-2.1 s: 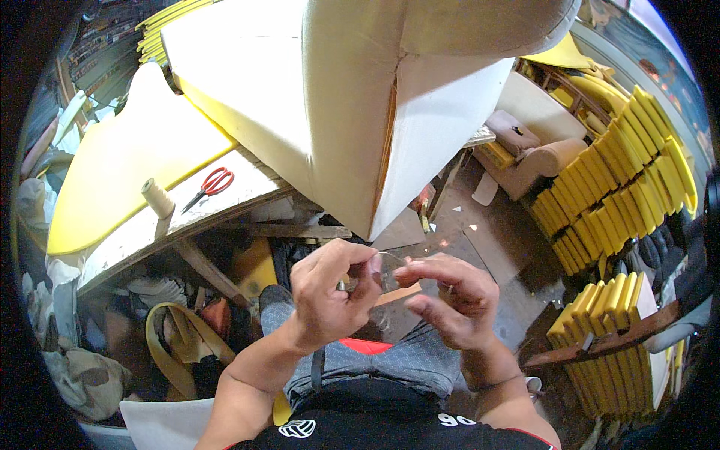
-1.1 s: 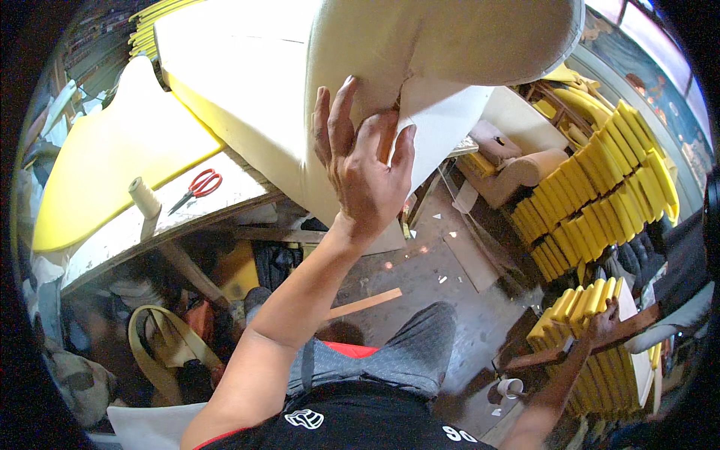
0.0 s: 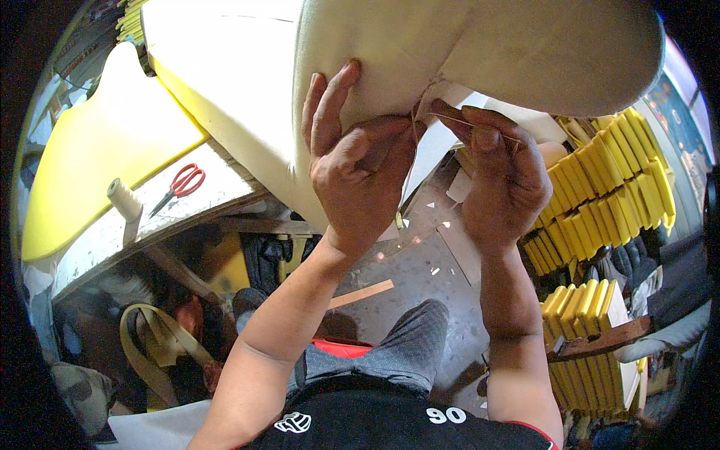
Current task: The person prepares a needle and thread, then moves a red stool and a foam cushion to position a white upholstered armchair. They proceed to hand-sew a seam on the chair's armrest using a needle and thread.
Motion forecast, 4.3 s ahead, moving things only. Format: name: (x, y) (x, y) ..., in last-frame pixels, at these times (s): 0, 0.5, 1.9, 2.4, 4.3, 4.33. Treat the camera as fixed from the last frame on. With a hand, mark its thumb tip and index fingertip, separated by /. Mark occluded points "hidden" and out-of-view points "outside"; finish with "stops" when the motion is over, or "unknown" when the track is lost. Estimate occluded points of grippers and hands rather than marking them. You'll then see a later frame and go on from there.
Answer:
curved needle with beige thread: (459, 120) (446, 117) (445, 106) (452, 102) (612, 334) (612, 334)
left hand: (412, 133)/(401, 124) (409, 135)/(402, 127) (403, 134)/(398, 125) (405, 133)/(404, 127) (411, 158)/(400, 143) (412, 150)/(401, 135)
right hand: (473, 131)/(468, 119) (463, 134)/(461, 122) (467, 107)/(456, 101) (460, 107)/(459, 100) (630, 363)/(662, 331) (634, 360)/(666, 326)

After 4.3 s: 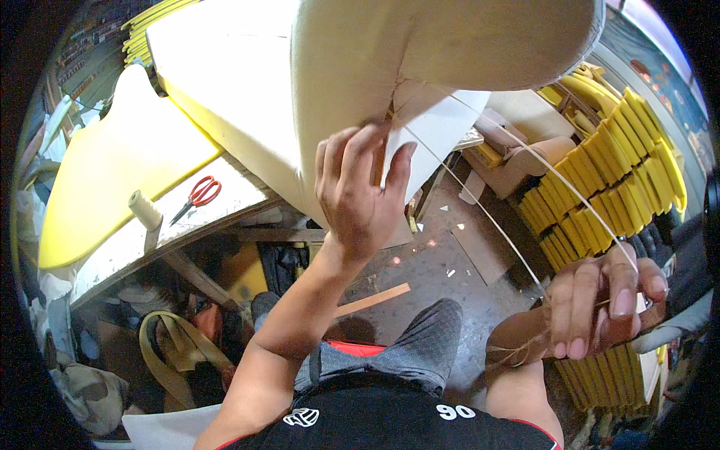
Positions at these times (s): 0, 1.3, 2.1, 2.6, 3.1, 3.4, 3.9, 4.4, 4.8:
curved needle with beige thread: (602, 301) (305, 266) (249, 313) (356, 303) (473, 233) (450, 160) (406, 114) (399, 112) (397, 105)
left hand: (395, 145)/(382, 132) (244, 377)/(242, 378) (247, 323)/(245, 317) (337, 301)/(339, 297) (391, 152)/(368, 142) (359, 135)/(353, 124) (350, 126)/(349, 119) (349, 126)/(350, 119) (350, 143)/(348, 132)
right hand: (632, 330)/(663, 286) (432, 186)/(439, 143) (406, 255)/(417, 230) (376, 327)/(370, 306) (468, 242)/(475, 226) (473, 179)/(466, 160) (417, 132)/(420, 117) (410, 133)/(414, 118) (414, 122)/(415, 111)

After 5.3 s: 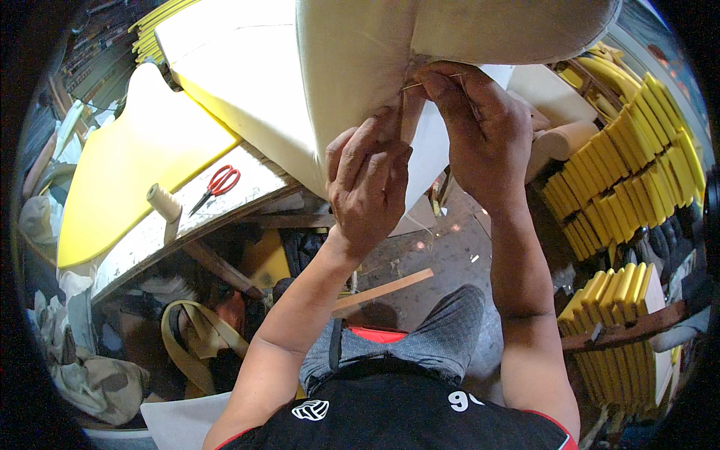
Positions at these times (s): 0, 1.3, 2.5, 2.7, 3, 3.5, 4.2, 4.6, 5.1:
curved needle with beige thread: (421, 83) (429, 70) (411, 66) (407, 94) (395, 125) (361, 231) (331, 243) (342, 249) (354, 227)
left hand: (400, 150)/(398, 146) (393, 135)/(410, 129) (383, 140)/(389, 131) (383, 142)/(387, 135) (388, 133)/(381, 137) (357, 234)/(347, 238) (277, 376)/(272, 377) (284, 393)/(278, 393) (285, 393)/(281, 394)
right hand: (434, 82)/(426, 71) (450, 98)/(441, 75) (431, 99)/(425, 70) (429, 114)/(417, 83) (427, 128)/(425, 103) (510, 259)/(482, 187) (451, 125)/(451, 106) (399, 144)/(418, 128) (372, 227)/(360, 204)

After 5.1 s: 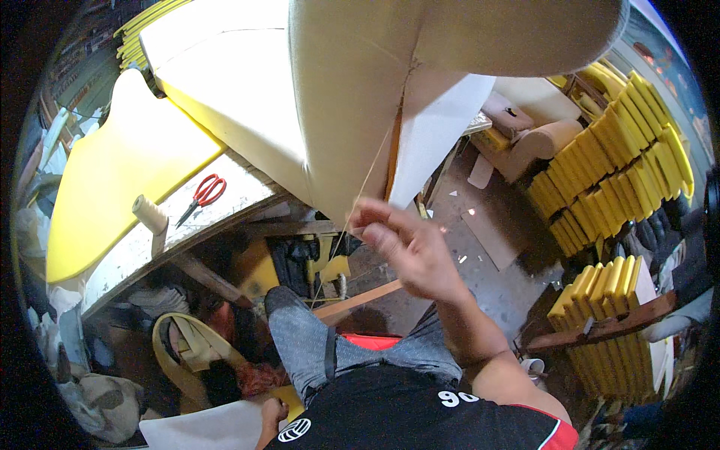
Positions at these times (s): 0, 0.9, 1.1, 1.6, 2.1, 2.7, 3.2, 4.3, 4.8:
curved needle with beige thread: (342, 234) (311, 309) (352, 289) (474, 182) (439, 109) (418, 108) (414, 108) stops
left hand: (281, 403)/(276, 404) (298, 319)/(302, 309) (338, 293)/(340, 287) (394, 163)/(375, 156) (402, 167)/(394, 160) (413, 169)/(410, 162) stops
right hand: (366, 237)/(352, 213) (338, 326)/(322, 291) (370, 305)/(363, 293) (484, 196)/(480, 179) (452, 120)/(450, 110) (435, 122)/(436, 110) (431, 125)/(431, 113) (434, 114)/(428, 102) (431, 123)/(429, 110)

